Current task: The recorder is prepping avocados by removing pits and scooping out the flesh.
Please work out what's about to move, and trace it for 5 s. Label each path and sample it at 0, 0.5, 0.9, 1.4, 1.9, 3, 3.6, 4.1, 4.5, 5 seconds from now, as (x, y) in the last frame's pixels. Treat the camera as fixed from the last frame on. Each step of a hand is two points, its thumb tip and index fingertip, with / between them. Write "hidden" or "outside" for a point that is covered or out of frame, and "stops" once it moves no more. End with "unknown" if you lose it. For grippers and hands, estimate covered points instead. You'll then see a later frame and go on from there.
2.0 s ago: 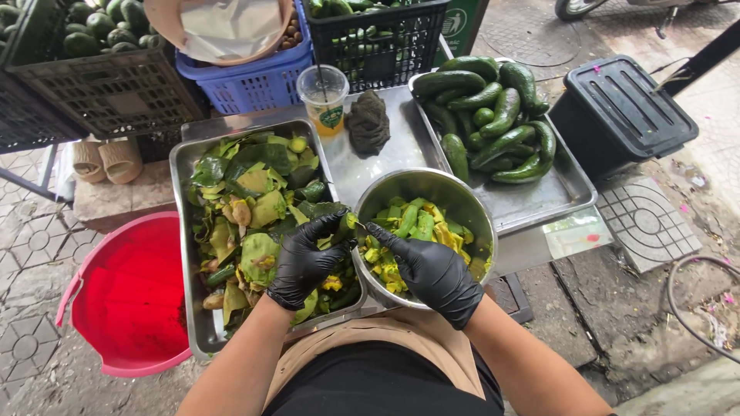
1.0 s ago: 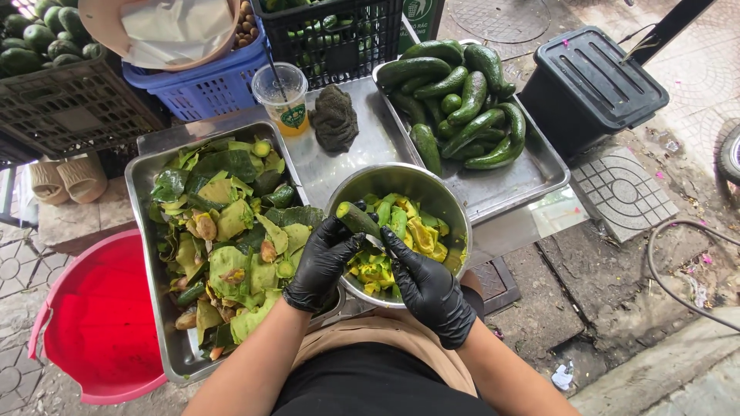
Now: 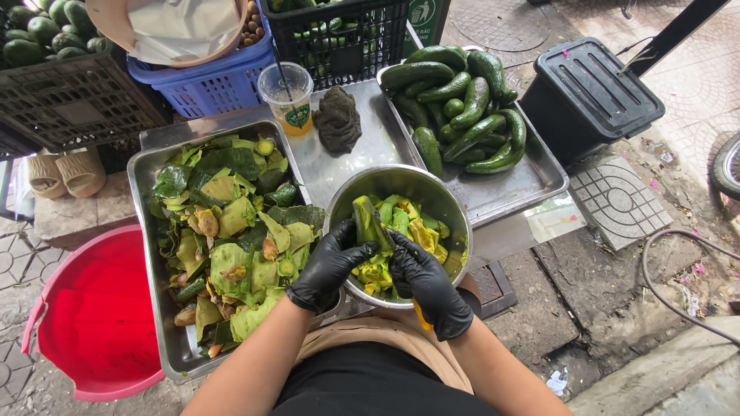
knife with yellow handle: (414, 300) (411, 279) (413, 278) (414, 275) (428, 277) (427, 273) (405, 230) (419, 220) (420, 234) (450, 214)
short avocado piece with dark skin: (371, 225) (370, 230) (375, 225) (374, 222) (386, 225) (392, 222) (373, 233) (377, 243) (322, 228) (220, 256)
left hand: (373, 247)/(371, 218) (347, 249)/(359, 230) (373, 240)/(372, 213) (373, 236)/(374, 217) (356, 234)/(368, 217) (362, 224)/(395, 230) (367, 246)/(374, 230) (365, 259)/(368, 232) (311, 243)/(312, 215) (214, 280)/(209, 237)
right hand: (399, 252)/(387, 235) (411, 243)/(402, 259) (415, 245)/(408, 256) (419, 241)/(415, 268) (436, 243)/(434, 270) (439, 239)/(438, 269) (418, 258)/(408, 228) (428, 243)/(420, 212) (423, 243)/(430, 220) (440, 216)/(442, 190)

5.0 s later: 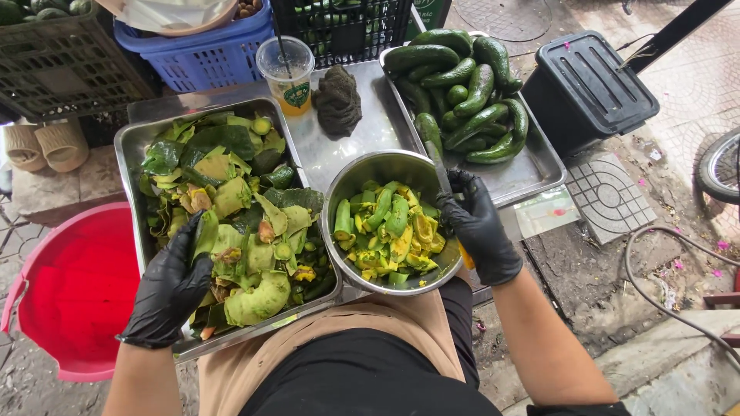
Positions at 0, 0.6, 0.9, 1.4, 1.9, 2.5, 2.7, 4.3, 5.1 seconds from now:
knife with yellow handle: (450, 203) (443, 206) hidden hidden hidden hidden hidden (456, 247) (487, 127)
short avocado piece with dark skin: (215, 238) (218, 245) (228, 249) (238, 268) stops
left hand: (208, 262)/(204, 218) (208, 271)/(204, 228) (216, 274)/(213, 231) (199, 275)/(201, 236) (196, 286)/(193, 248) (195, 283)/(192, 242) (198, 282)/(194, 240) (145, 253)/(146, 225) unknown
right hand: (440, 204)/(443, 179) (441, 214)/(443, 206) (430, 241)/(433, 238) (388, 235)/(392, 232) (386, 221)/(390, 221) (434, 238)/(441, 236) (433, 213)/(442, 214) (466, 269)/(467, 251) (471, 126)/(483, 122)

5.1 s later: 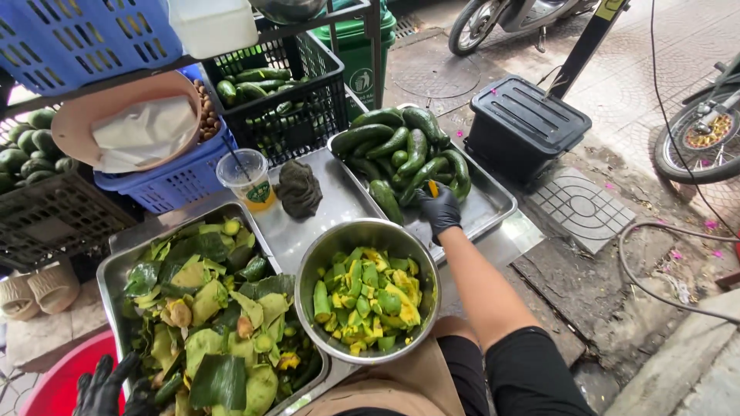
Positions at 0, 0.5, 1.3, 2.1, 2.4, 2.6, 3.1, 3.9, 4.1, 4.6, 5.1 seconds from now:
knife with yellow handle: (432, 187) (385, 169) (332, 239) (278, 396) (251, 372) (237, 361) (231, 380) (265, 333) (274, 321) (302, 283) (290, 311)
long green avocado: (414, 154) (412, 150) (285, 309) (192, 387) (206, 383) (212, 381) outside (224, 350) (223, 355) (194, 387) (242, 351)
right hand: (417, 190)/(428, 184) (409, 168)/(404, 159) (332, 273)/(316, 250) (252, 384)/(234, 355) (246, 381)/(238, 355) (249, 369)/(251, 373) (244, 389)/(219, 362) (247, 345)/(244, 324) (247, 335)/(245, 323) (285, 284)/(276, 284) (367, 286)/(364, 290)

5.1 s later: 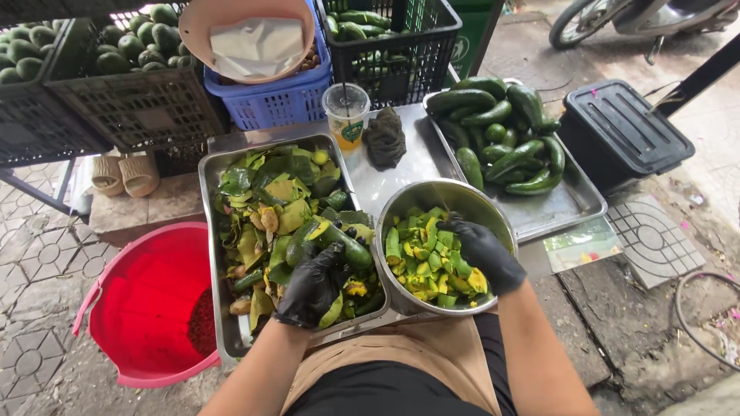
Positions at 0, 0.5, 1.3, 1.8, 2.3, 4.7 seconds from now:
knife with yellow handle: (383, 223) (370, 246) (361, 269) (333, 238) (335, 289) hidden
long green avocado: (341, 242) (352, 240) (293, 235) (299, 236) (293, 237) (275, 245)
left hand: (339, 247)/(340, 226) (344, 234)/(356, 227) (272, 237)/(292, 217) (299, 252)/(292, 222) (281, 233)/(298, 214) (243, 256)/(232, 233)
right hand: (447, 226)/(439, 230) (377, 260)/(373, 223) (353, 254)/(345, 234) (367, 274)/(346, 238) (375, 306)/(341, 280) (305, 241)/(290, 215)

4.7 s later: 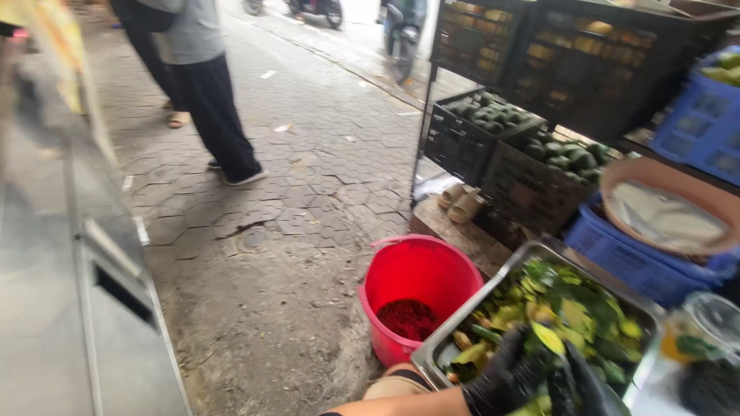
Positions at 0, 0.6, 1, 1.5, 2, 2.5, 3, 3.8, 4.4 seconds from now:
knife with yellow handle: hidden (543, 369) (541, 353) (544, 359) (544, 363) outside (564, 408) (571, 401) outside
long green avocado: (548, 352) (522, 326) (521, 326) (518, 330) (531, 339) (553, 357) (549, 345) (555, 361) (552, 356)
left hand: (519, 331)/(526, 310) (510, 322)/(517, 296) (513, 339)/(509, 308) (513, 346)/(504, 310) (527, 348)/(524, 312) (540, 347)/(552, 330) (536, 340)/(543, 318) (540, 348)/(555, 332) (567, 375)/(568, 342)
right hand: (561, 376)/(571, 345) (546, 405)/(556, 375) (539, 402)/(547, 369) (548, 403)/(561, 369) (544, 394)/(561, 356) (576, 405)/(580, 375) outside/(573, 393) outside/(569, 393) (572, 412)/(573, 386)

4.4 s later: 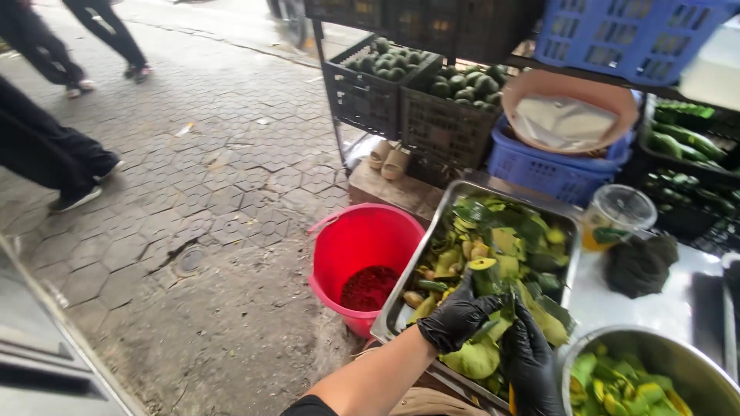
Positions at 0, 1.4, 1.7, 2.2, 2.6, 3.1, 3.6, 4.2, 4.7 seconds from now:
knife with yellow handle: (511, 364) hidden (490, 316) (496, 315) (494, 314) (499, 346) (503, 377) hidden hidden
long green avocado: (488, 283) (480, 290) (484, 295) (482, 291) (482, 291) (491, 303) (500, 304) (499, 291) (486, 296)
left hand: (502, 297)/(499, 267) (480, 313)/(482, 262) (488, 321)/(491, 268) (487, 315)/(488, 260) (488, 318)/(489, 261) (495, 329)/(497, 278) (491, 322)/(496, 274) (483, 296)/(490, 283) (481, 300)/(484, 274)
right hand: (514, 326)/(512, 303) (506, 328)/(521, 302) (499, 343)/(518, 307) (504, 345)/(512, 308) (501, 342)/(508, 307) (496, 337)/(507, 304) (520, 328)/(518, 308) (523, 323)/(533, 296) (489, 311)/(494, 292)

